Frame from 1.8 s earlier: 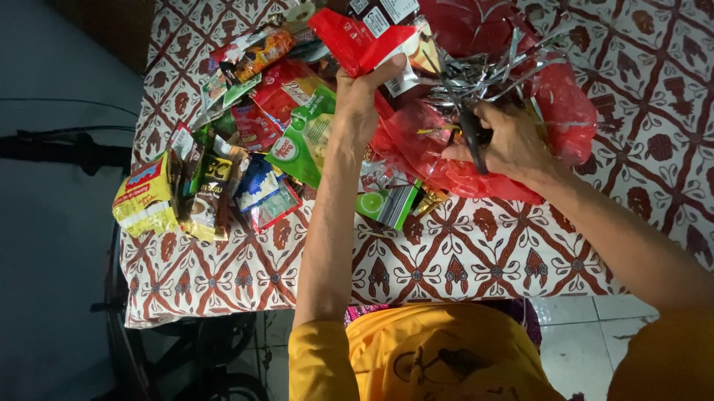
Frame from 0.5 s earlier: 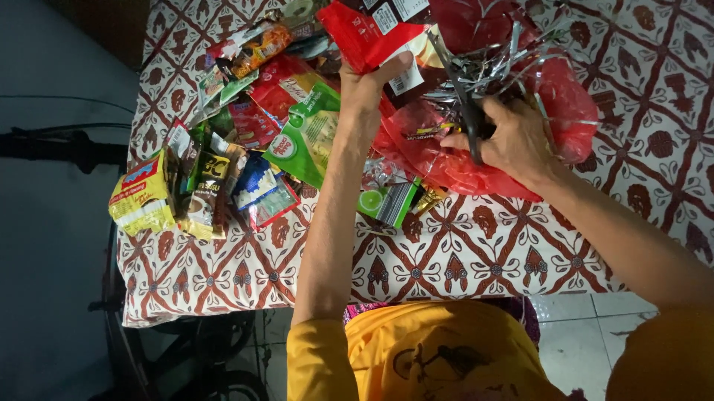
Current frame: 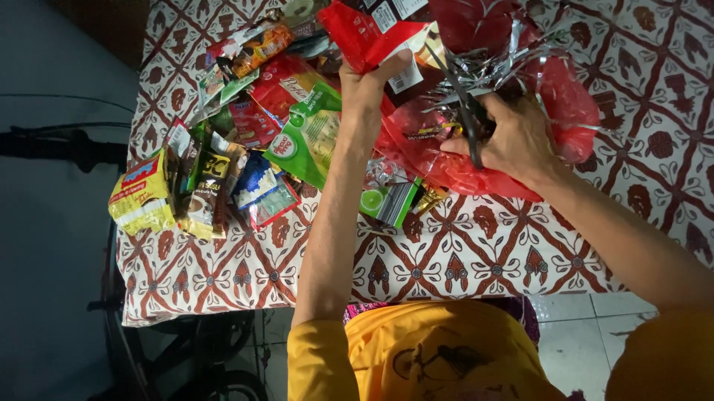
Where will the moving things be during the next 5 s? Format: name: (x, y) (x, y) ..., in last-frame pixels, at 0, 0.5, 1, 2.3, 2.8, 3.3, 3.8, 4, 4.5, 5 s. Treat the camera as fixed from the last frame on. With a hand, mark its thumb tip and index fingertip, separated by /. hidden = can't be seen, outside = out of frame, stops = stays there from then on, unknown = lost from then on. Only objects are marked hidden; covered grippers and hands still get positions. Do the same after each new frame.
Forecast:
black-handled scissors: (462, 99) (462, 94) (464, 94) (474, 94) (467, 85) (464, 82) (471, 85) (475, 90) stops
red and brown foil wrapper: (380, 36) (377, 35) (374, 34) (399, 46) (389, 42) (382, 39) (391, 42) (396, 42) (399, 43) (391, 36)
left hand: (408, 54)/(397, 64) (406, 54)/(394, 57) (404, 52)/(393, 48) (425, 63)/(406, 47) (415, 57)/(398, 58) (409, 57)/(391, 44) (419, 59)/(406, 52) (422, 61)/(405, 47) (427, 68)/(403, 50) (416, 53)/(395, 34)
right hand: (448, 148)/(476, 123) (448, 142)/(480, 125) (449, 143)/(481, 131) (449, 139)/(474, 101) (453, 138)/(475, 94) (452, 144)/(478, 89) (455, 144)/(480, 85) (460, 151)/(490, 115) (463, 151)/(478, 101) (479, 146)/(480, 97)

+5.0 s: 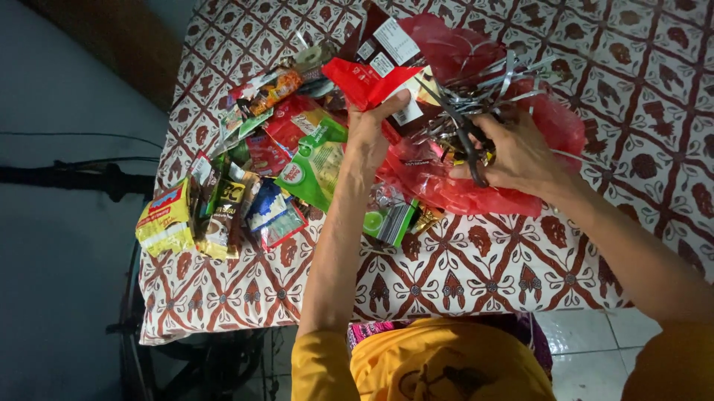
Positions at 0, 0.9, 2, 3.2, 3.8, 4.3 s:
red and brown foil wrapper: (382, 78) (379, 76) (373, 76) (389, 78) (403, 81) (406, 87)
left hand: (403, 91)/(385, 76) (402, 94)/(380, 76) (402, 93)/(381, 77) (407, 101)/(391, 87) (411, 118)/(396, 101) (420, 100)/(408, 95)
right hand: (464, 169)/(462, 127) (467, 166)/(463, 132) (457, 161)/(458, 133) (457, 158)/(463, 135) (448, 163)/(465, 139) (451, 161)/(466, 142)

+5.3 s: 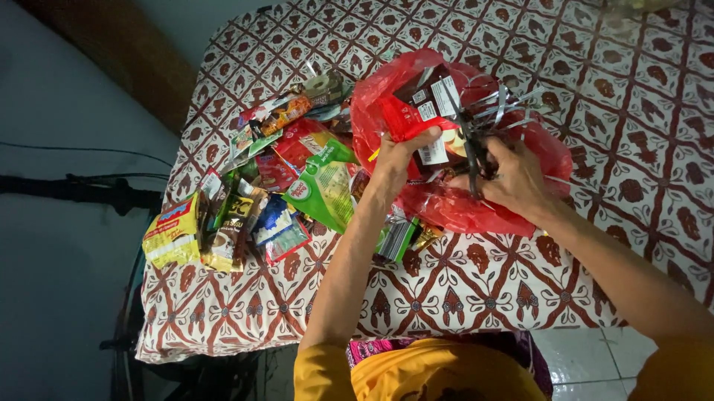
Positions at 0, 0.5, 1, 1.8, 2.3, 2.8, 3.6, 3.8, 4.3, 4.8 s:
black-handled scissors: (467, 138) (468, 137) (474, 135) (480, 130) (480, 131) (481, 127) (479, 129) (465, 140) (448, 148) (448, 150)
red and brown foil wrapper: (425, 117) (425, 116) (433, 122) (441, 127) (442, 128) (441, 128) (432, 122) (392, 106) (364, 101) (371, 102)
left hand: (438, 133)/(426, 125) (428, 136)/(416, 126) (451, 138)/(439, 126) (455, 148)/(444, 134) (463, 149)/(451, 133) (459, 148)/(449, 134) (447, 143)/(434, 125) (411, 116)/(396, 103) (383, 106)/(373, 102) (392, 110)/(383, 105)
right hand: (456, 180)/(473, 159) (457, 178)/(465, 155) (457, 182)/(483, 157) (461, 170)/(476, 146) (461, 173)/(483, 149) (460, 172)/(480, 153) (460, 170)/(480, 150) (462, 183)/(478, 162) (464, 187)/(468, 167) (462, 188)/(466, 169)

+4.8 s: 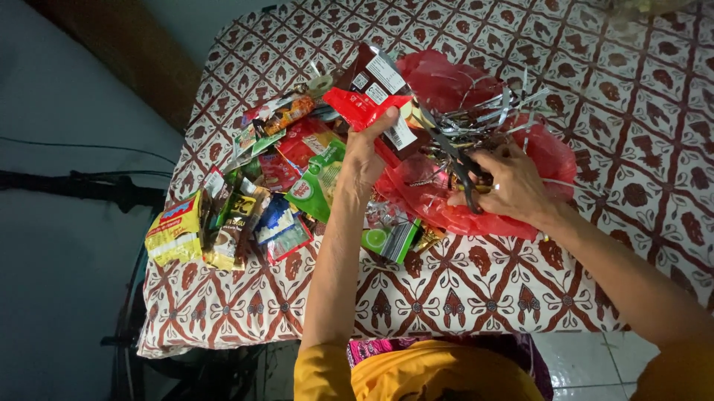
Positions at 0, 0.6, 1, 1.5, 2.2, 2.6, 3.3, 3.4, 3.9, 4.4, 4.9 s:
red and brown foil wrapper: (375, 102) (382, 95) (386, 97) (382, 95) (380, 96) (377, 95) (384, 95) (385, 96) (392, 101) (398, 103) (400, 103)
left hand: (395, 111)/(387, 105) (406, 126)/(393, 109) (401, 133)/(390, 115) (411, 124)/(398, 105) (408, 126)/(395, 109) (406, 125)/(392, 106) (413, 121)/(396, 100) (410, 116)/(394, 101) (412, 115)/(399, 103) (419, 119)/(405, 110) (420, 122)/(408, 116)
right hand: (465, 190)/(469, 171) (469, 182)/(469, 168) (462, 191)/(466, 168) (466, 190)/(467, 167) (461, 186)/(467, 170) (455, 191)/(468, 172) (458, 190)/(467, 168) (460, 193)/(465, 166) (462, 189)/(466, 168) (451, 193)/(468, 168) (459, 190)/(470, 170)

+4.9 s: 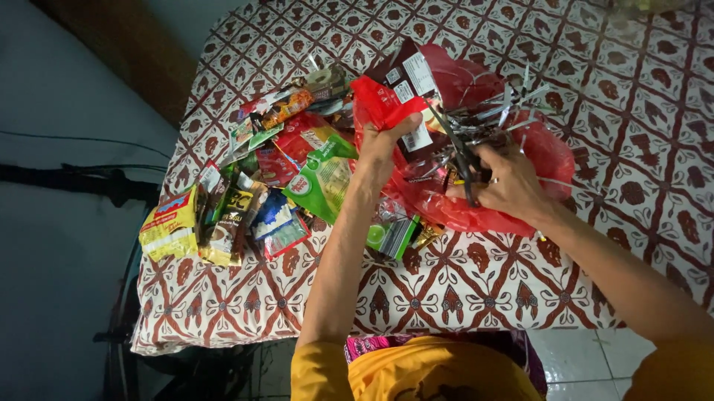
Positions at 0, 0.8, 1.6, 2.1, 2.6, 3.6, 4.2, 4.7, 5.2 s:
red and brown foil wrapper: (400, 98) (398, 99) (402, 99) (398, 97) (387, 94) (377, 89) (382, 90) (379, 89) (390, 92)
left hand: (420, 117)/(408, 111) (417, 118)/(407, 110) (422, 119)/(410, 114) (418, 114)/(405, 111) (405, 110)/(390, 105) (406, 111)/(391, 98) (414, 113)/(394, 96) (409, 111)/(392, 98) (417, 112)/(397, 96)
right hand: (459, 186)/(470, 166) (449, 190)/(462, 166) (442, 196)/(459, 160) (454, 191)/(461, 174) (443, 200)/(449, 166) (452, 199)/(458, 173) (453, 199)/(460, 169) (450, 191)/(460, 166) (456, 189)/(464, 166)

